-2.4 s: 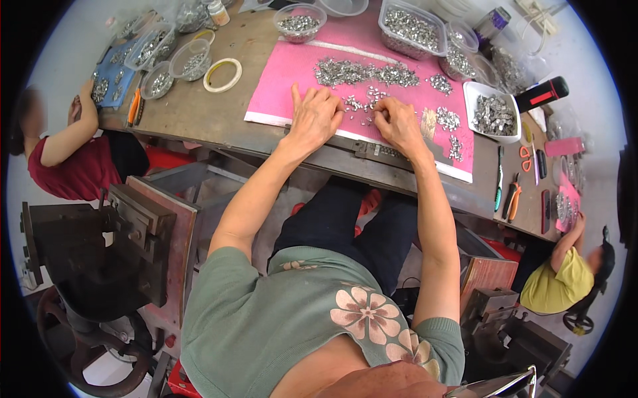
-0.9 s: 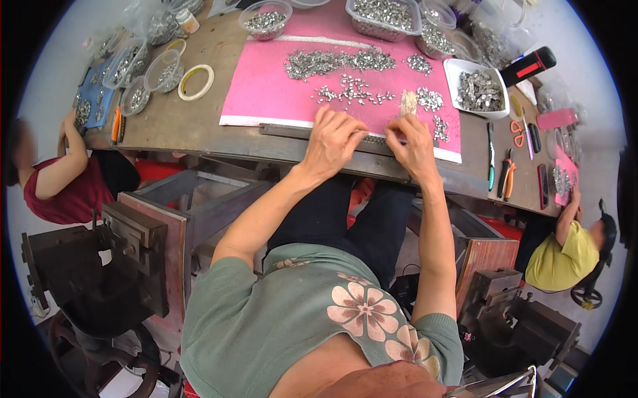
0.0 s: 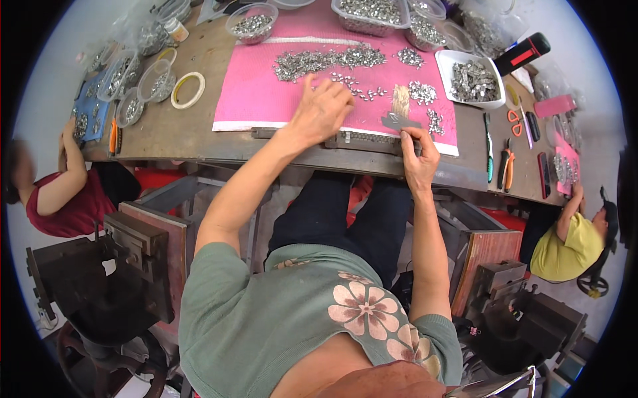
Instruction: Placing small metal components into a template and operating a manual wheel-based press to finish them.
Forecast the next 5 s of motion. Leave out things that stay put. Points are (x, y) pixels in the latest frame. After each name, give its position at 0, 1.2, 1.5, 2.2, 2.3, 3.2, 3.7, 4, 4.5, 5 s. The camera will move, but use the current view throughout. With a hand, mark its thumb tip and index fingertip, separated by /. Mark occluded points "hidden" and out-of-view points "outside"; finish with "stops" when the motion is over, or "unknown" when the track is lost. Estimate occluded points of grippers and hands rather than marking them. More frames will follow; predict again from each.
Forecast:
left hand: (349, 109)/(349, 105) (336, 149)/(328, 125) (361, 120)/(348, 87) (342, 109)/(340, 105) (345, 109)/(341, 105) (348, 113)/(345, 110) (349, 139)/(348, 133) (343, 109)/(343, 104) (351, 116)/(348, 112) (352, 133)/(352, 128)
right hand: (403, 134)/(405, 130) (383, 151)/(394, 133) (370, 109)/(367, 89) (387, 114)/(383, 107) (383, 115)/(381, 109) (374, 116)/(374, 113) (362, 136)/(363, 132) (367, 121)/(365, 115) (362, 111)/(363, 108) (370, 129)/(373, 126)

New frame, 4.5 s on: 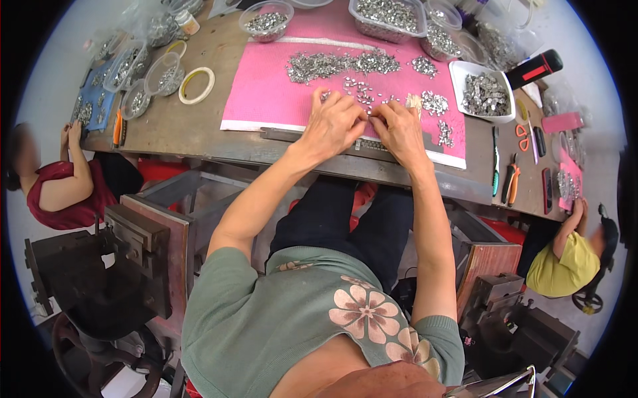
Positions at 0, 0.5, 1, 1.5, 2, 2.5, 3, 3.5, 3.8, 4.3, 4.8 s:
left hand: (362, 123)/(360, 118) (363, 140)/(363, 135) (365, 117)/(364, 114) (374, 147)/(373, 141) (369, 149)/(373, 140) (374, 149)/(376, 142) (375, 149)/(375, 140) (372, 149)/(374, 141) (375, 147)/(374, 140) (376, 124)/(376, 104) (355, 125)/(359, 118)
right hand: (373, 119)/(375, 115) (381, 138)/(384, 135) (384, 136)/(385, 132) (389, 128)/(390, 126) (386, 137)/(385, 132) (387, 129)/(389, 126) (390, 133)/(391, 129) (392, 119)/(394, 119) (392, 145)/(393, 143) (397, 118)/(398, 102) (405, 128)/(401, 120)

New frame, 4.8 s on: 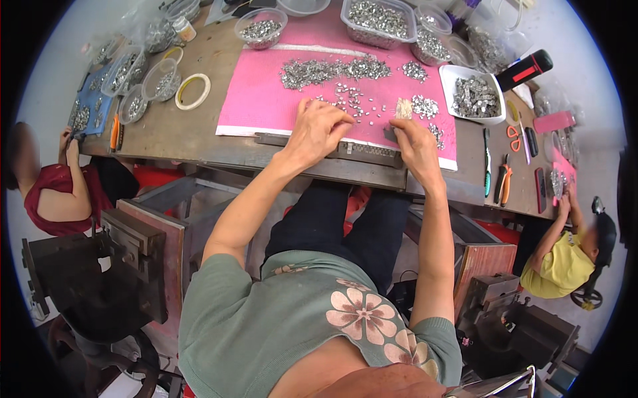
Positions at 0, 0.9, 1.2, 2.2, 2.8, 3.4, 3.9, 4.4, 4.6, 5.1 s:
hinged dark metal template bar: (331, 148) (331, 148) (331, 148) (331, 148) (332, 148) (371, 155) (370, 164) (359, 159) stops
left hand: (347, 129)/(351, 123) (377, 148)/(375, 143) (378, 154)/(377, 148) (364, 121)/(365, 117) (284, 147)/(277, 129) (378, 168)/(381, 151) (369, 167)/(371, 157) (371, 91)/(368, 88) (375, 82)/(371, 78) (376, 78)/(375, 75)
right hand: (396, 132)/(392, 124) (391, 152)/(396, 147) (387, 155)/(394, 150) (388, 124)/(392, 123) (399, 151)/(398, 147) (409, 152)/(414, 145) (404, 173)/(403, 174) (420, 82)/(425, 84) (418, 82)/(424, 84) (401, 153)/(402, 153)

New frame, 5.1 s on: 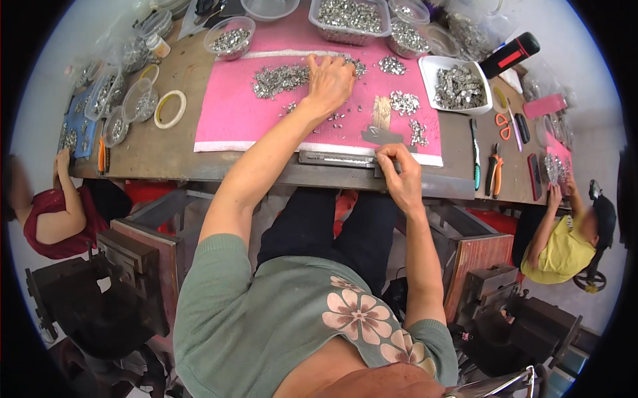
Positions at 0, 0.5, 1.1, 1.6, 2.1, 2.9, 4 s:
left hand: (353, 77)/(351, 74) (353, 78)/(352, 77) (350, 77)/(349, 75) (356, 130)/(358, 128) (357, 133)/(356, 130) (357, 160)/(358, 154) (360, 78)/(356, 75)
right hand: (381, 153)/(383, 153) (372, 160)/(376, 158) outside/(448, 382) (487, 304)/(438, 289) (363, 82)/(362, 78) (382, 154)/(382, 152) (367, 158)/(370, 157)

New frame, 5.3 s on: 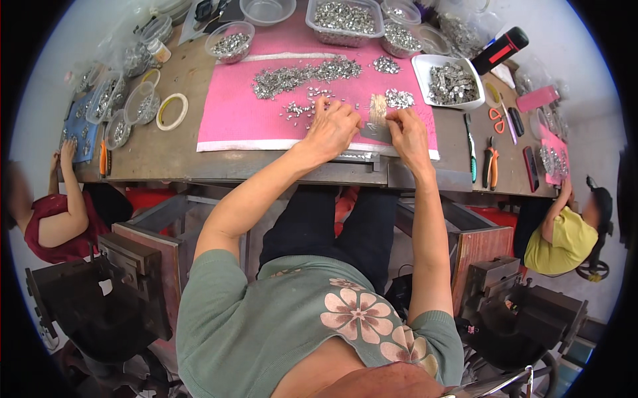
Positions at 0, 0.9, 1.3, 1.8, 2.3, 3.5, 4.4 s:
right hand: (387, 123)/(387, 119) (382, 120)/(385, 118) (377, 148)/(378, 146) (372, 154)/(375, 153) (368, 156)/(369, 153) (377, 132)/(380, 130) (365, 157)/(365, 153)

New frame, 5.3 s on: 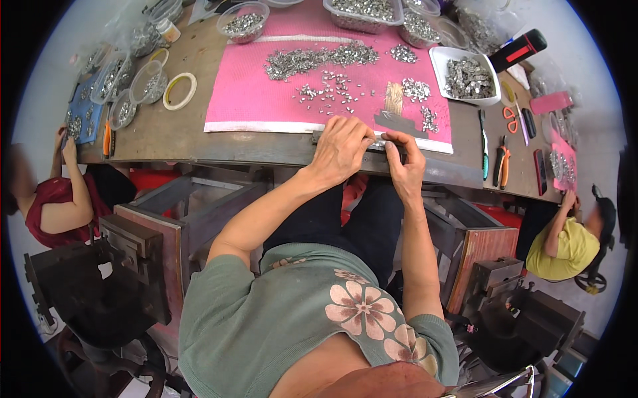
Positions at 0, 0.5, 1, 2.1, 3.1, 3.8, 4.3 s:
hinged dark metal template bar: (354, 142) (355, 142) (354, 142) (335, 138) (343, 142) (342, 140) (351, 141)
left hand: (369, 139)/(367, 137) (368, 138)/(367, 136) (370, 147)/(369, 142) (319, 114)/(318, 110) (341, 142)/(339, 138) (339, 146)/(337, 132) (304, 79)/(302, 63)
right hand: (388, 143)/(389, 134) (388, 143)/(389, 134) (389, 143)/(389, 136) (331, 110)/(338, 108) (358, 131)/(360, 129) (353, 140)/(352, 135) (334, 105)/(331, 101)

